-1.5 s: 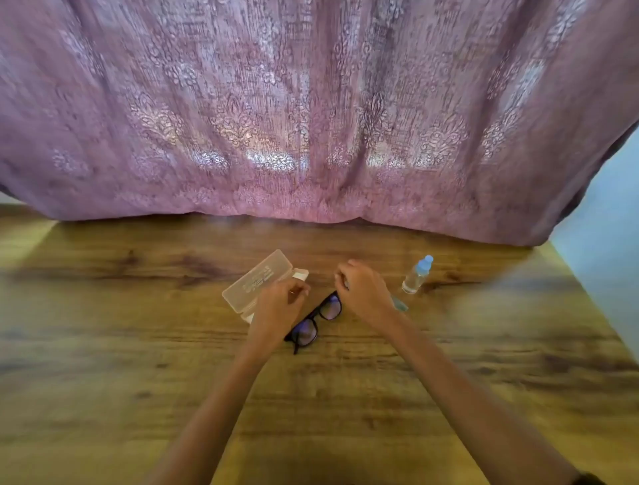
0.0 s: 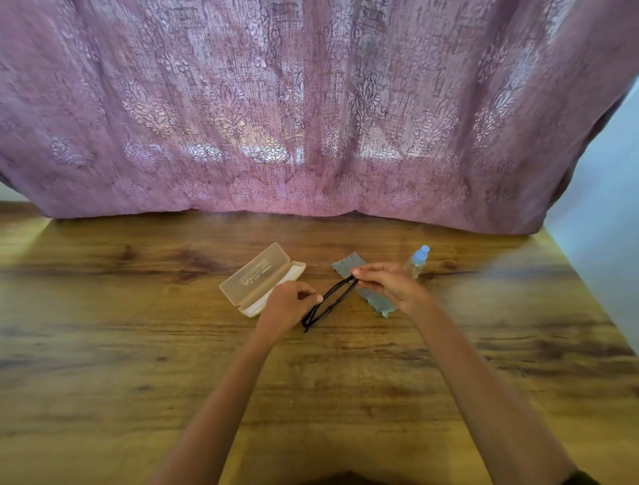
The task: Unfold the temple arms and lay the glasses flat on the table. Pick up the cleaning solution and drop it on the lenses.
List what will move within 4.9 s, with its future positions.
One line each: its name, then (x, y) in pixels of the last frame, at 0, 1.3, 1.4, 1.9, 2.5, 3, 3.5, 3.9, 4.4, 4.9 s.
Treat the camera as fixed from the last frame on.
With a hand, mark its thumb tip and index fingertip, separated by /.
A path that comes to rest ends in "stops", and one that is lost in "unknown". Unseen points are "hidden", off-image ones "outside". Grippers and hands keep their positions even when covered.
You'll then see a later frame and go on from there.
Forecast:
black-framed eyeglasses: (330, 301) (330, 279) (333, 276) (336, 265) (350, 239) (358, 223) (357, 228) stops
small clear spray bottle with blue top: (416, 262) (416, 262) (416, 262) (416, 262) (416, 262) (420, 261) (415, 253) (353, 257) (352, 257) (341, 264)
left hand: (320, 295)/(317, 294) (286, 252)/(290, 254) (285, 252)/(288, 254) (281, 245)/(280, 239) (298, 243)/(309, 233) (309, 238)/(314, 225) (310, 243)/(314, 232) stops
right hand: (352, 275)/(352, 272) (352, 256)/(354, 262) (355, 250)/(356, 256) (366, 236)/(365, 246) (379, 215)/(385, 240) (407, 264)/(426, 243) (404, 253)/(415, 230) (332, 265)/(340, 229) (337, 263)/(338, 226) (323, 271)/(325, 237)

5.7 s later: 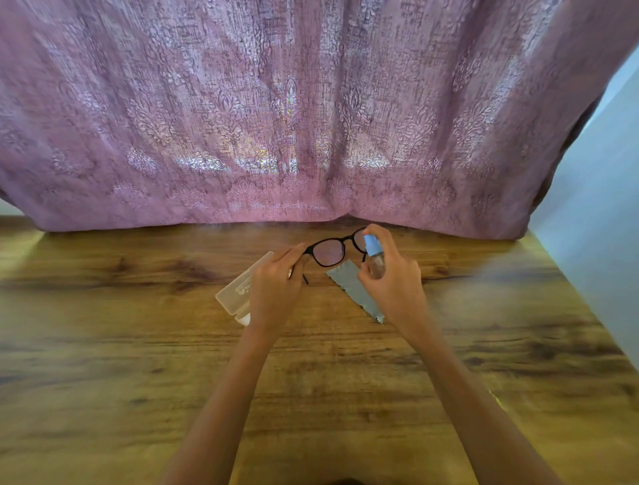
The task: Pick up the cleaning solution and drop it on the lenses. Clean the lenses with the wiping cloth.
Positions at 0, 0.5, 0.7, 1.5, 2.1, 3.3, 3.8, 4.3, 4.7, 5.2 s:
small clear spray bottle with blue top: (375, 255) (372, 254) (376, 249) (405, 250) (412, 271) (412, 279) stops
grey wiping cloth: (357, 289) (357, 289) (357, 289) (357, 289) (357, 289) (366, 289) (368, 266) (370, 263) (366, 275) (343, 290)
left hand: (302, 257)/(305, 246) (301, 257)/(303, 246) (301, 257)/(303, 245) (301, 252)/(303, 241) (300, 256)/(302, 245) (295, 255)/(299, 246) (302, 257)/(307, 253) (319, 251)/(319, 260) (318, 244)/(318, 255) (320, 245)/(323, 255)
right hand: (363, 263)/(364, 231) (356, 262)/(359, 231) (356, 257)/(363, 226) (391, 251)/(403, 235) (400, 274)/(409, 272) (373, 273)/(381, 279) (380, 240)/(389, 241) (382, 241)/(389, 239) (364, 245)/(368, 236) (340, 257)/(338, 247)

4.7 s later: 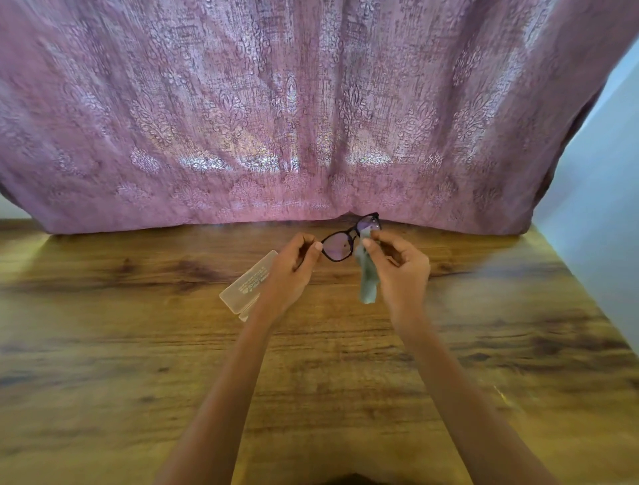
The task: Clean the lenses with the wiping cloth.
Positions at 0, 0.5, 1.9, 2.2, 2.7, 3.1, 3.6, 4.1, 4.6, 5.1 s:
grey wiping cloth: (368, 272) (346, 287) (341, 283) (351, 280) (352, 278) (339, 290) (338, 288) (338, 299) (333, 292) (335, 278)
right hand: (367, 242)/(370, 233) (343, 255)/(341, 244) (342, 253)/(341, 247) (355, 243)/(352, 235) (354, 243)/(352, 234) (332, 248)/(329, 241) (334, 246)/(332, 238) (335, 258)/(333, 249) (331, 257)/(328, 247) (335, 244)/(333, 235)

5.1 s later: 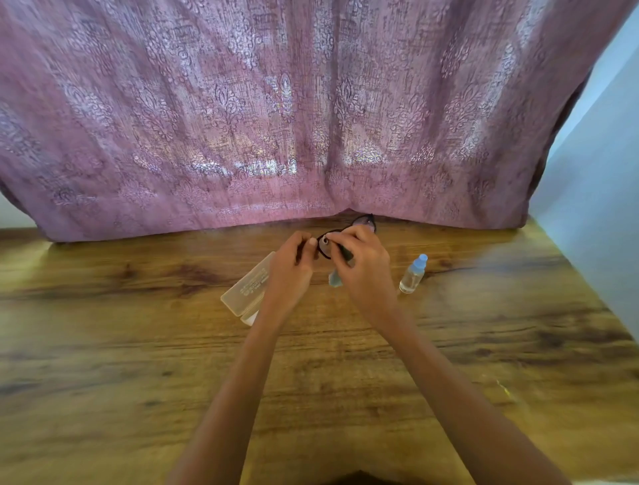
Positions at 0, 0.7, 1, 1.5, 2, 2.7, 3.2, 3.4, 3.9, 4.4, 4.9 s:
black-framed eyeglasses: (345, 229) (340, 231) (339, 226) (343, 224) (345, 226) (344, 231) (340, 227) (344, 228) (337, 230) (333, 247) (328, 255)
grey wiping cloth: (335, 277) (339, 296) (337, 285) (343, 283) (341, 281) (333, 294) (337, 284) (338, 300) (381, 255) (370, 258) (362, 276)
left hand: (312, 239)/(320, 250) (305, 238)/(311, 250) (304, 238)/(310, 249) (309, 235)/(314, 243) (312, 235)/(319, 245) (309, 236)/(318, 248) (306, 232)/(312, 245) (306, 234)/(315, 246) (298, 239)/(304, 245) (304, 237)/(312, 257) (328, 244)/(331, 259)
right hand: (334, 243)/(332, 234) (337, 256)/(334, 248) (339, 249)/(336, 241) (341, 239)/(339, 229) (336, 239)/(332, 230) (329, 258)/(327, 248) (344, 247)/(341, 236) (329, 258)/(326, 246) (385, 224)/(388, 217) (366, 233)/(364, 230) (361, 239)/(363, 233)

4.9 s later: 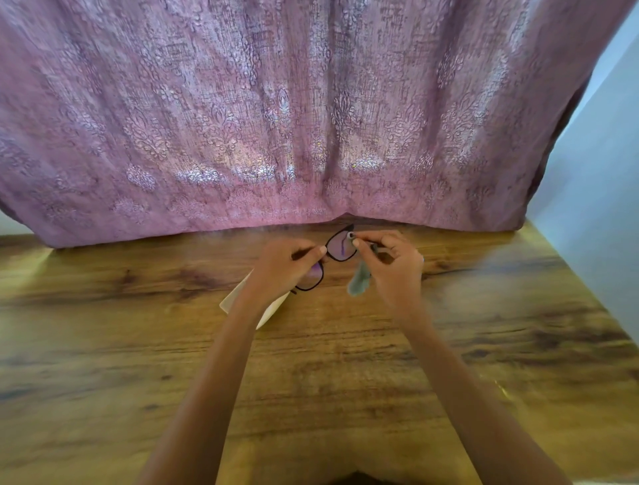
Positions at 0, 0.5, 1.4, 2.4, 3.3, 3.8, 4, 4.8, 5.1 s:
grey wiping cloth: (359, 278) (351, 284) (351, 284) (348, 288) (350, 284) (353, 285) (346, 292) (350, 282) (341, 286)
right hand: (358, 241)/(359, 235) (354, 243)/(352, 235) (350, 239)/(348, 230) (353, 243)/(350, 234) (353, 242)/(348, 232) (354, 244)/(350, 234) (342, 257)/(340, 250) (350, 238)/(349, 229) (337, 250)/(333, 240)

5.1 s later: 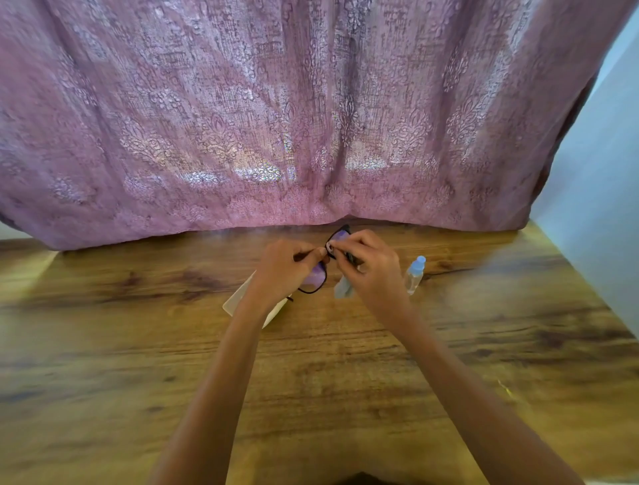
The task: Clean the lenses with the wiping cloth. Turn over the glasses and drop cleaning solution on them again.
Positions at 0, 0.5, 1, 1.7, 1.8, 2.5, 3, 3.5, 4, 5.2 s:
grey wiping cloth: (343, 286) (343, 284) (348, 299) (352, 282) (359, 282) (335, 290) (342, 298) (343, 285) (352, 290) (359, 307)
left hand: (324, 249)/(330, 264) (326, 248)/(331, 261) (322, 246)/(330, 258) (324, 249)/(330, 264) (325, 249)/(331, 261) (321, 249)/(324, 264) (321, 250)/(328, 263) (323, 251)/(328, 267) (317, 246)/(325, 259) (308, 249)/(320, 256)
right hand: (338, 251)/(335, 241) (341, 243)/(337, 234) (340, 259)/(336, 248) (351, 239)/(350, 231) (347, 242)/(345, 234) (334, 257)/(329, 247) (336, 261)/(332, 252) (335, 252)/(332, 242) (346, 253)/(342, 244) (358, 271)/(357, 272)

